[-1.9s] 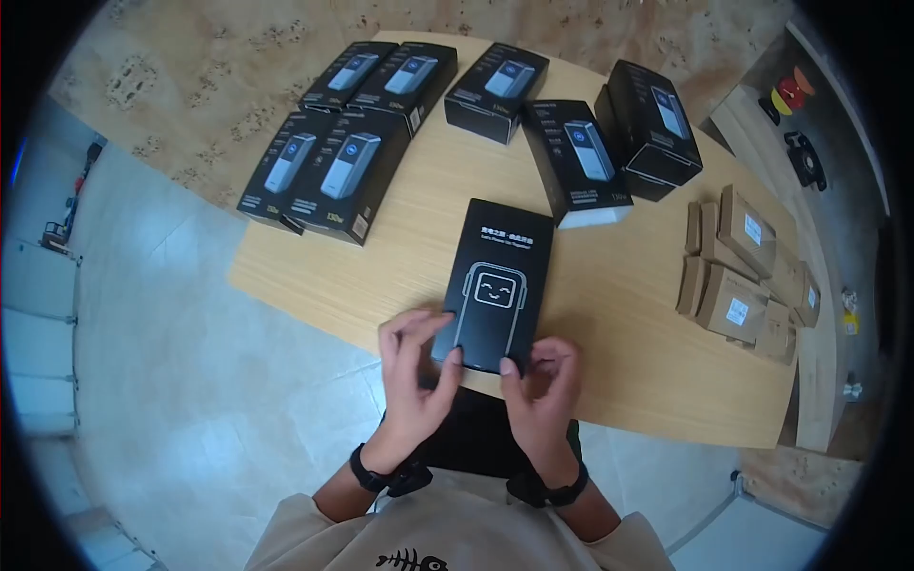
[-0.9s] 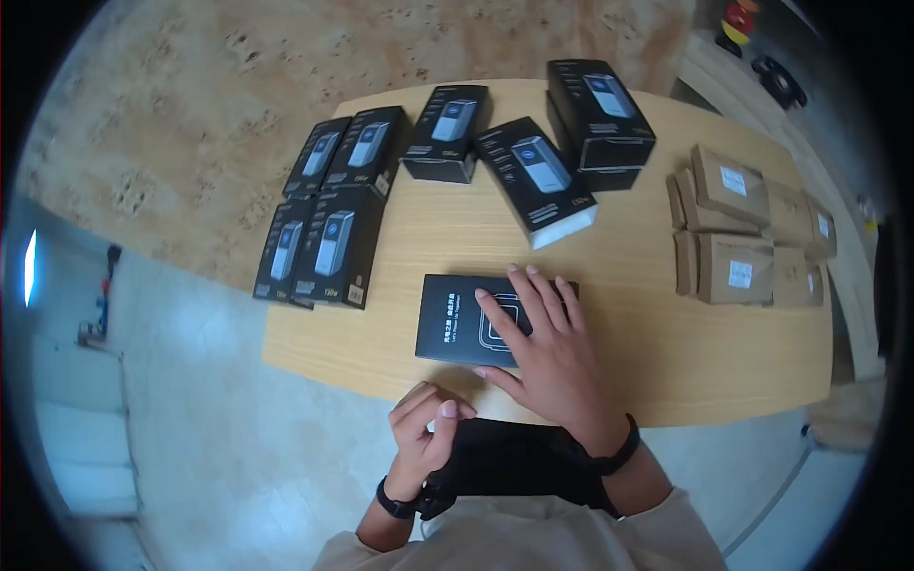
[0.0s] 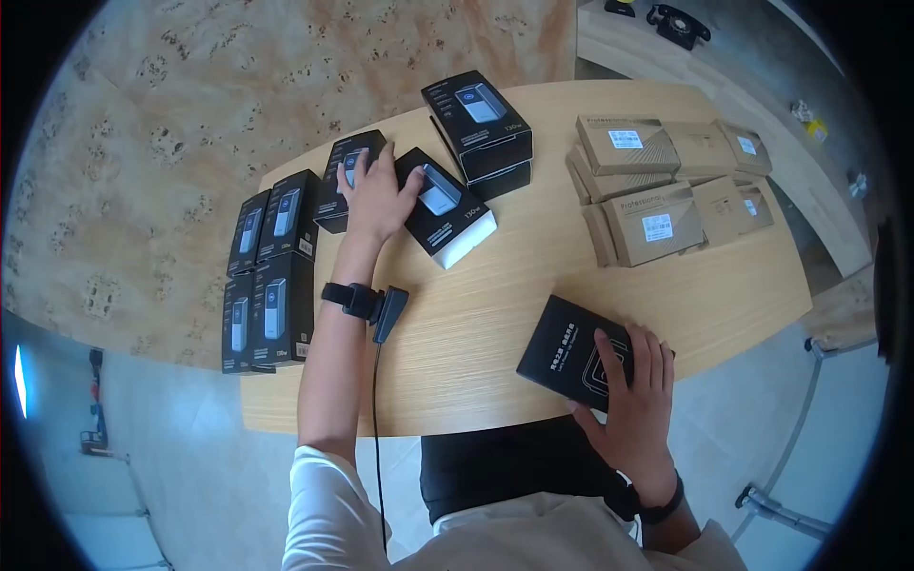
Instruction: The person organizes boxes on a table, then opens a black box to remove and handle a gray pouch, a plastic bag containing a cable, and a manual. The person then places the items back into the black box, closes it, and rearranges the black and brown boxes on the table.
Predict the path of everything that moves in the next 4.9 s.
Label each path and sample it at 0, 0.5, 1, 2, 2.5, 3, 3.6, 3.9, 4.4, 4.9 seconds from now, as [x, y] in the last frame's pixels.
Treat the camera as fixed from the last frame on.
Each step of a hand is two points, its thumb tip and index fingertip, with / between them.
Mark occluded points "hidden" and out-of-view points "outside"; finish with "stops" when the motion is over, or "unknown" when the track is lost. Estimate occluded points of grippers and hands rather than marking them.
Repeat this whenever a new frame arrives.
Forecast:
black inner box with robot drawing: [586, 354] [580, 353] [583, 353] [576, 356] [556, 380] [552, 380] [551, 368] [533, 363] hidden hidden
black 130W product box sleeve: [441, 206] [441, 204] [466, 236] [430, 349] [424, 358] [421, 363] [449, 369] stops
left hand: [417, 175]/[389, 145] [430, 187]/[390, 153] [427, 211]/[392, 173] [352, 357]/[351, 337] [350, 364]/[346, 346] [344, 359]/[342, 344] [380, 354]/[373, 323] stops
right hand: [580, 404]/[603, 335] [579, 403]/[602, 335] [578, 399]/[604, 332] [567, 401]/[592, 336] [543, 419]/[559, 355] [544, 420]/[553, 356] [580, 395]/[608, 310] [545, 379]/[577, 303] [505, 379]/[536, 301] [542, 352]/[531, 298]

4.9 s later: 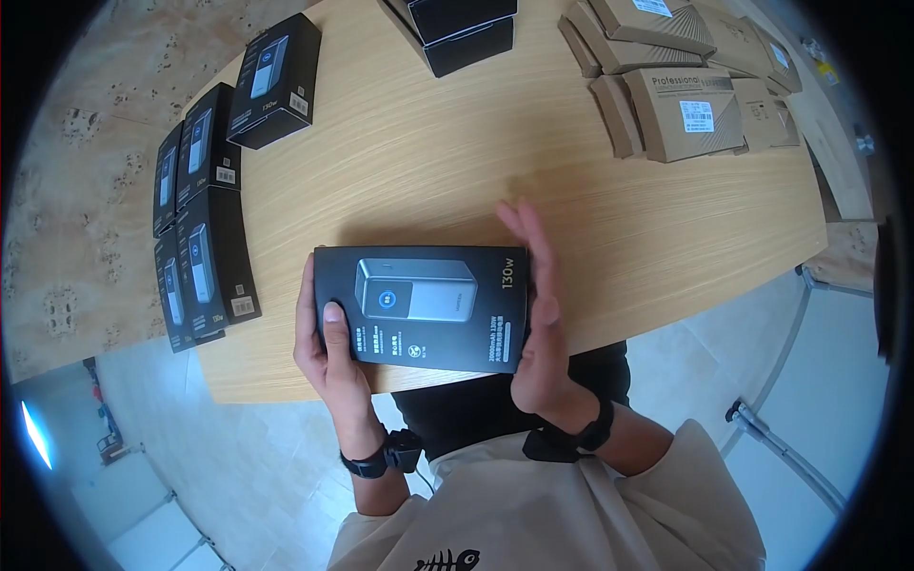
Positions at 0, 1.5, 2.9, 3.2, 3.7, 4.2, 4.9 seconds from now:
black 130W product box sleeve: [421, 307] [277, 259] [253, 232] stops
black 130W product box sleeve: [274, 80] [274, 80] [274, 80] [274, 80] [284, 71] [340, 87] [481, 226]
left hand: [327, 301]/[313, 259] [311, 312]/[265, 269] [288, 265]/[238, 234] [281, 262]/[243, 221] [367, 112]/[310, 74] [390, 133]/[343, 95] [435, 239]/[363, 182]
right hand: [565, 295]/[534, 201] [402, 403]/[388, 397] [396, 414]/[390, 411] [396, 416]/[392, 413] [399, 419]/[392, 416] [497, 396]/[486, 387] [552, 307]/[582, 203]

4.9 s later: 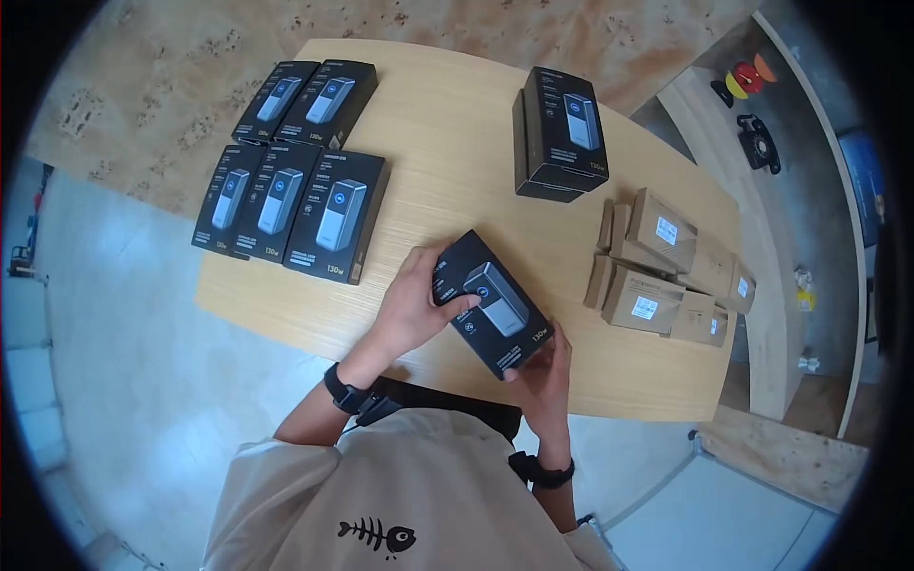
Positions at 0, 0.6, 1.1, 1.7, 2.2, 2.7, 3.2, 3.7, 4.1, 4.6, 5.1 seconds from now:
black 130W product box sleeve: [490, 303] [503, 299] [490, 261] [440, 225] [430, 162] [424, 141] stops
black inner box with robot drawing: hidden [538, 377] [567, 373] [573, 363] [566, 343] [538, 329] [452, 318] [438, 334] [459, 318] [463, 310] [476, 306]
left hand: [471, 302]/[449, 243] [491, 291]/[473, 237] [475, 258]/[457, 208] [451, 324]/[444, 271] [424, 247]/[410, 197] [440, 282]/[427, 234] [424, 385]/[404, 336] [386, 384]/[387, 312] [439, 367]/[418, 306] [404, 351]/[395, 306] [429, 355]/[421, 315]
right hand: [508, 369]/[553, 323] [518, 414]/[572, 361] [560, 441]/[606, 392] [554, 422]/[610, 391] [543, 402]/[600, 376] [518, 391]/[576, 361] [469, 398]/[489, 359] [527, 388]/[521, 344] [488, 388]/[487, 362] [478, 393]/[468, 367] [489, 407]/[511, 363]

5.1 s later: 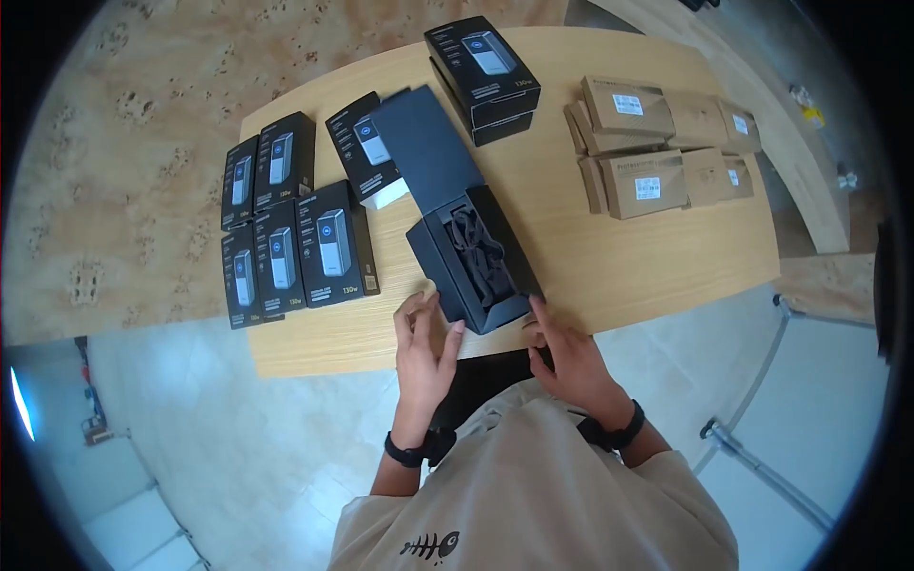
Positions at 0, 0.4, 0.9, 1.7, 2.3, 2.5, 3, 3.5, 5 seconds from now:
black inner box with robot drawing: [478, 261] [486, 255] [489, 255] [499, 243] [496, 248] [490, 252] stops
gray drawstring pouch: [480, 257] [480, 257] [480, 257] [480, 257] [480, 257] [480, 257] [480, 257] [480, 257] [476, 277]
left hand: [457, 324]/[435, 293] [489, 318]/[451, 288] [503, 326]/[452, 284] [509, 322]/[459, 278] [504, 304]/[454, 275] [496, 312]/[448, 282] [488, 317]/[444, 284] [479, 317]/[443, 284] [456, 288]/[441, 263]
right hand: [536, 349]/[533, 298] [542, 336]/[543, 287] [556, 306]/[544, 305] [548, 320]/[569, 271] [553, 317]/[552, 290] [553, 315]/[552, 289] [544, 301]/[549, 274] [545, 276]/[549, 256] [557, 258]/[550, 244]

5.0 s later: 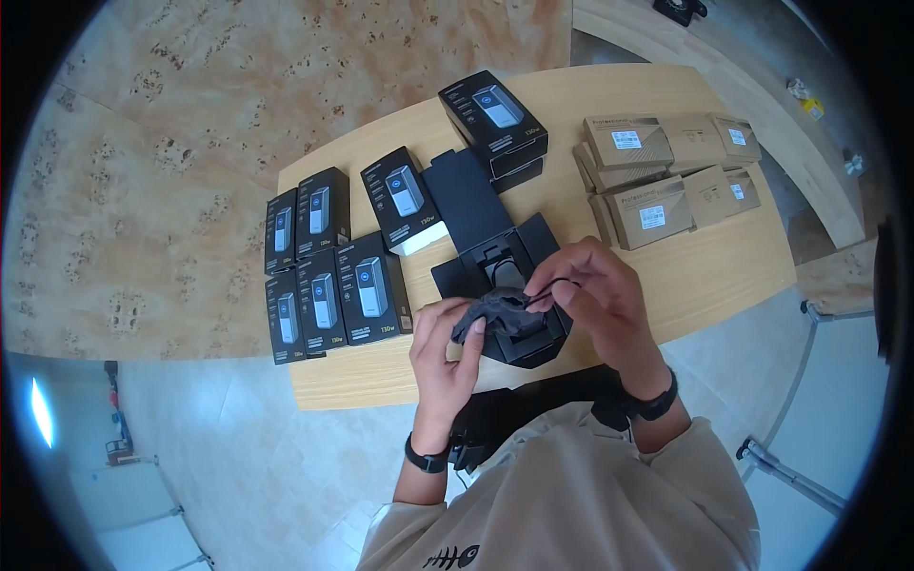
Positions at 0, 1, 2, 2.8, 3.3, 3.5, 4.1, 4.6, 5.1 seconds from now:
gray drawstring pouch: [498, 313] [461, 335] [468, 354] [478, 380] [458, 383] [455, 387] [449, 393] [455, 375] [472, 345]
left hand: [478, 322]/[464, 301] [446, 368]/[443, 359] [471, 382]/[458, 387] [469, 395]/[461, 397] [487, 402]/[477, 405] [477, 404]/[469, 408] [467, 407]/[457, 409] [454, 405]/[395, 337] [421, 360]/[418, 351]
right hand: [555, 289]/[549, 278] [463, 357]/[470, 343] [470, 376]/[479, 360] [485, 390]/[497, 388] [483, 393]/[486, 380] [477, 405]/[478, 385] [461, 409]/[459, 390] [457, 392]/[441, 356] [481, 348]/[478, 308]

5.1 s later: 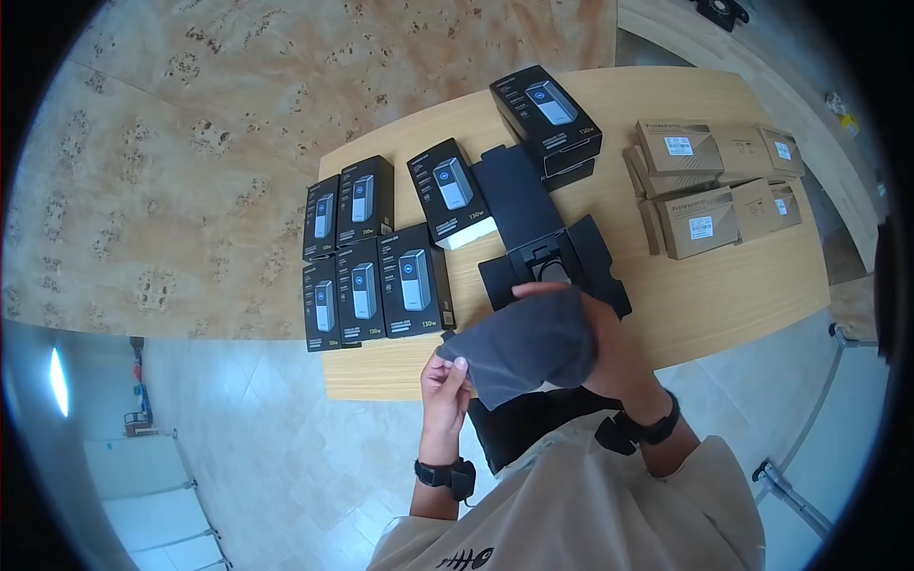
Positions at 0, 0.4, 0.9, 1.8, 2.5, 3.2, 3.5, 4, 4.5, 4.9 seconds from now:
gray drawstring pouch: [518, 347] [516, 320] [493, 284] [509, 271] [519, 273] stops
clear plastic bag with cable: hidden [572, 283] [596, 258] [614, 297] [538, 359] [520, 369] [525, 359] [536, 369] [534, 365] [528, 370]
left hand: [461, 358]/[459, 348] [461, 339]/[458, 324] [471, 321]/[428, 286] [480, 325]/[465, 294] [525, 377]/[506, 327] [512, 371]/[505, 360] [509, 371]/[503, 368] [523, 376]/[518, 373] [526, 381]/[520, 377] [523, 387]/[517, 381]
right hand: [530, 351]/[530, 310] [583, 289]/[579, 286] [643, 256]/[635, 249] [644, 288]/[639, 287] [549, 347]/[550, 337] [540, 364]/[542, 350] [546, 338]/[558, 327] [537, 355]/[541, 357] [535, 361]/[539, 359] [528, 380]/[533, 375]

